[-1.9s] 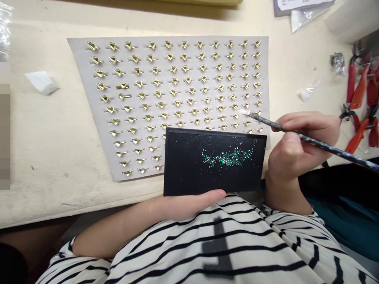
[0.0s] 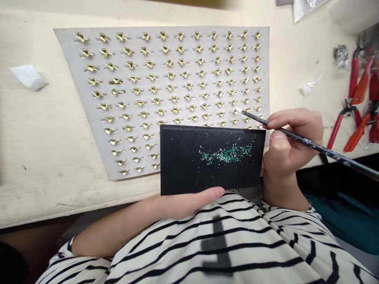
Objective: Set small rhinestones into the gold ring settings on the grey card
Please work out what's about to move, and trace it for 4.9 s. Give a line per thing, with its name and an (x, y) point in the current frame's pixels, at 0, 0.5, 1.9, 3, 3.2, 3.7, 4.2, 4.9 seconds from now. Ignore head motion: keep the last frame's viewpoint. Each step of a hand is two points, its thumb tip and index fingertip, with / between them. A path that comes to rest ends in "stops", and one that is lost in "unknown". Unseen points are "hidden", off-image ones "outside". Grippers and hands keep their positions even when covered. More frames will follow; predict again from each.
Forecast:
dark wax-tipped picker pencil: (310, 144) (310, 140) (307, 144) (300, 163) (305, 138) (308, 140) (309, 139) (290, 93)
left hand: (226, 187)/(239, 192) (225, 187)/(241, 190) (224, 186)/(236, 188) (224, 186)/(233, 185) (224, 187)/(233, 187) (224, 188)/(237, 192) (226, 187)/(238, 195) (221, 196)/(234, 196)
right hand: (274, 133)/(269, 126) (277, 130)/(272, 125) (298, 141)/(290, 135) (283, 156)/(273, 142) (272, 138)/(270, 127) (277, 130)/(271, 126) (278, 129)/(274, 125) (308, 92)/(311, 62)

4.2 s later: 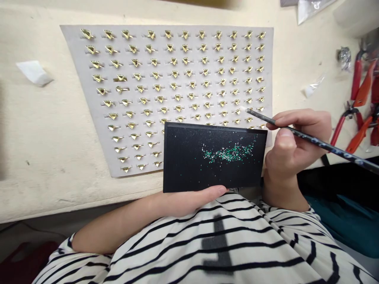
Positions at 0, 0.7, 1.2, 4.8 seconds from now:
black rhinestone tray: (214, 158) (216, 159) (164, 176) (27, 189)
dark wax-tipped picker pencil: (312, 140) (292, 94) hidden hidden
left hand: (227, 186)/(239, 194) (223, 194)/(235, 195) (157, 227)/(183, 210) unknown
right hand: (281, 129)/(276, 125) (311, 93)/(314, 64) (167, 254)/(99, 173) unknown

